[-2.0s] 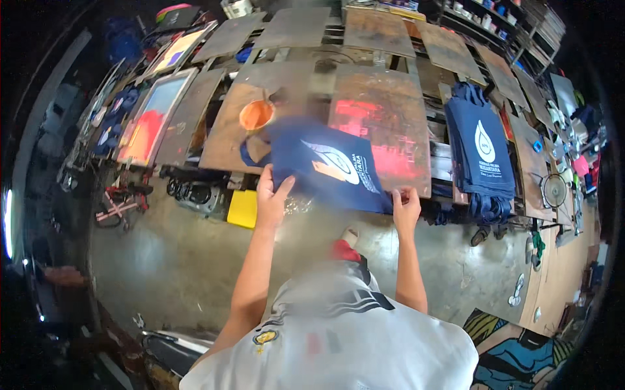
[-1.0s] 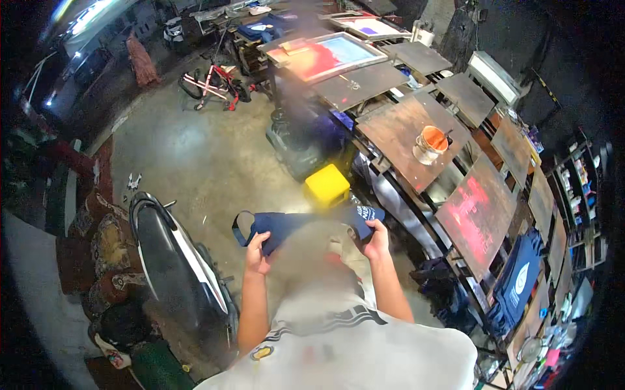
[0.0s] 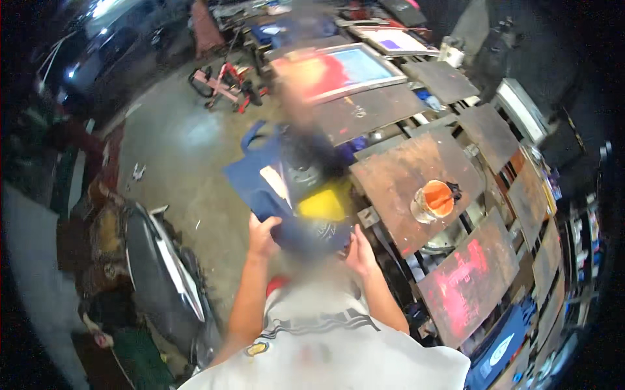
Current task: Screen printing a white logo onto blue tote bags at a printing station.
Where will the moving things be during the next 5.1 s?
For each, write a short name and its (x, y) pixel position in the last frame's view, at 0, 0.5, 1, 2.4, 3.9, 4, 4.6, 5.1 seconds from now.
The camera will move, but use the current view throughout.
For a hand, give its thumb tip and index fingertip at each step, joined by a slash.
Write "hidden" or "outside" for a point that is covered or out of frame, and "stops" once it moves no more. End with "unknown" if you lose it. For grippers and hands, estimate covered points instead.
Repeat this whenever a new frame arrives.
blue tote bag with white logo and orange patch: (278, 195) (240, 199) (197, 207) (184, 102) (256, 39) (257, 37) (272, 12) (274, 29)
left hand: (279, 219)/(271, 199) (222, 211)/(223, 210) (171, 219)/(169, 201) (163, 104)/(168, 102) (238, 51)/(243, 52) (241, 41)/(246, 41) (264, 11)/(272, 9) (262, 29)/(268, 29)
right hand: (357, 225)/(340, 228) (293, 199)/(281, 210) (220, 181)/(222, 176) (206, 80)/(207, 83) (261, 36)/(268, 37) (266, 38)/(273, 41) (279, 14)/(284, 14) (269, 38)/(270, 40)

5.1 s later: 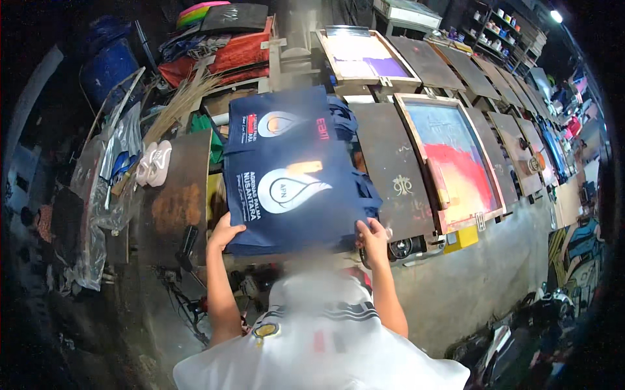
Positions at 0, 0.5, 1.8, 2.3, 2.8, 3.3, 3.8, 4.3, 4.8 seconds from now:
blue tote bag with white logo and orange patch: (293, 200) (291, 206) (290, 205) (285, 202) (278, 189) (289, 199) (293, 205) (287, 205) (293, 205)
left hand: (244, 226)/(243, 211) (245, 231)/(234, 213) (284, 219)/(263, 197) (279, 249)/(273, 214) (178, 207)/(177, 204) (211, 156)/(210, 156) (239, 174)/(232, 172) (244, 176)/(226, 167) (272, 178)/(258, 161)
right hand: (360, 222)/(361, 223) (356, 230)/(357, 233) (354, 237)/(360, 238) (341, 201)/(345, 207) (387, 160)/(387, 161) (359, 138)/(360, 146) (334, 166)/(338, 161) (332, 167)/(335, 156) (305, 168)/(307, 156)

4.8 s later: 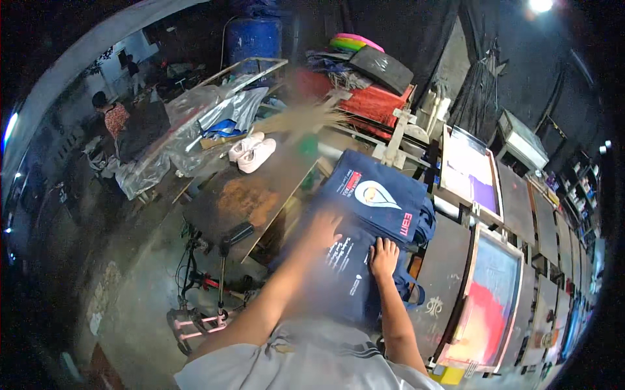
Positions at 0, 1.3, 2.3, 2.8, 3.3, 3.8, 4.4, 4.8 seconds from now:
left hand: (341, 236)/(340, 215) (345, 260)/(346, 238) (343, 262)/(345, 240) (352, 253)/(353, 230) (355, 254)/(356, 230) (349, 263)/(353, 239) (305, 259)/(303, 244) (278, 267)/(272, 261)
right hand: (372, 247)/(380, 238) (372, 248)/(385, 236) (358, 266)/(376, 252) (391, 268)/(409, 261) (410, 293)/(404, 290) (392, 266)/(401, 255) unknown

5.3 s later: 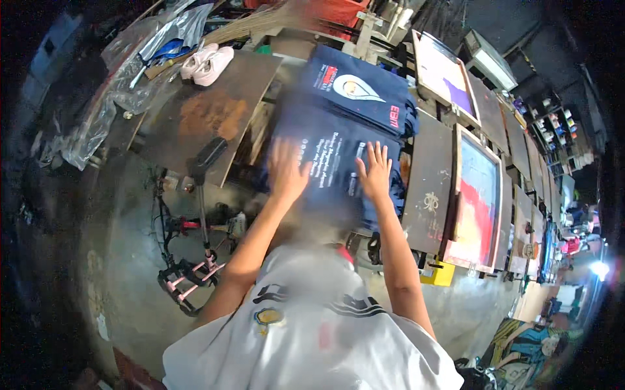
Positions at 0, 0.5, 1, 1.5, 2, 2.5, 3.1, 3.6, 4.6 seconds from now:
left hand: (309, 166)/(298, 143) (358, 173)/(358, 151) (407, 270)/(411, 268) (435, 364)/(438, 363) (471, 333)/(471, 329) (493, 333)/(494, 328) (518, 323)/(522, 317) (534, 305)/(534, 299) (540, 290)/(540, 287)
right hand: (357, 161)/(371, 145) (389, 223)/(404, 210) (423, 315)/(426, 310) (436, 362)/(436, 358) (467, 340)/(468, 336) (492, 336)/(495, 334) (520, 330)/(521, 329) (532, 319)/(534, 319) (544, 299)/(545, 297)

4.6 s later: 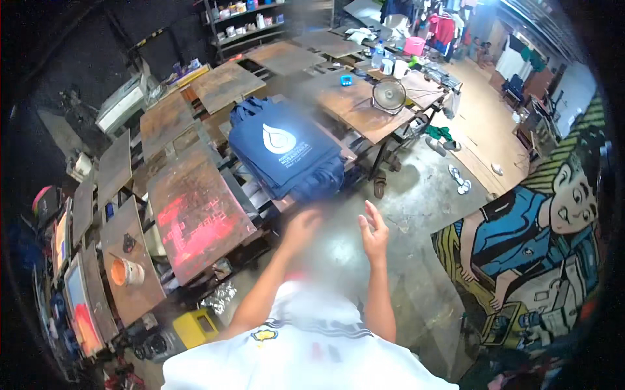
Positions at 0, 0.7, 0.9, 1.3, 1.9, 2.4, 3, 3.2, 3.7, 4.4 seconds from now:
left hand: (319, 220)/(317, 213) (323, 158)/(317, 147) (323, 158)/(318, 144) (317, 158)/(318, 147) (328, 151)/(317, 154) (316, 154)/(311, 158) (304, 167)/(305, 166) (304, 160)/(307, 163) (311, 162)/(310, 165) (309, 163)/(308, 165)
right hand: (358, 221)/(366, 206) (359, 159)/(360, 152) (353, 146)/(353, 140) (327, 135)/(327, 131) (315, 140)/(317, 138) (323, 141)/(320, 141) (301, 144)/(306, 147) stops

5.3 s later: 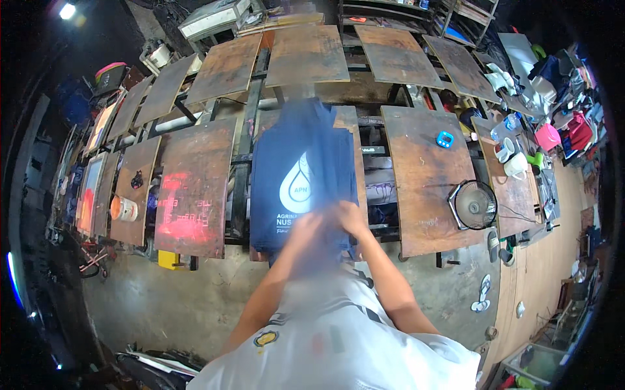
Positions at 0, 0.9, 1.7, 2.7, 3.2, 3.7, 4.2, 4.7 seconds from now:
blue tote bag with white logo: (298, 191) (297, 209) (275, 224) (205, 224) (184, 248) (228, 236) (310, 198) (336, 180)
left hand: (321, 215)/(312, 226) (315, 176)/(312, 175) (284, 224)/(280, 220) (201, 261)/(196, 252) (189, 275)/(189, 271) (247, 269)/(242, 262) (306, 221)/(302, 212) (337, 229)/(327, 227)
right hand: (331, 206)/(341, 214) (313, 233)/(321, 227) (293, 231)/(295, 226) (198, 253)/(198, 248) (193, 270)/(192, 265) (251, 260)/(249, 255) (319, 240)/(326, 235) (345, 211)/(349, 195)

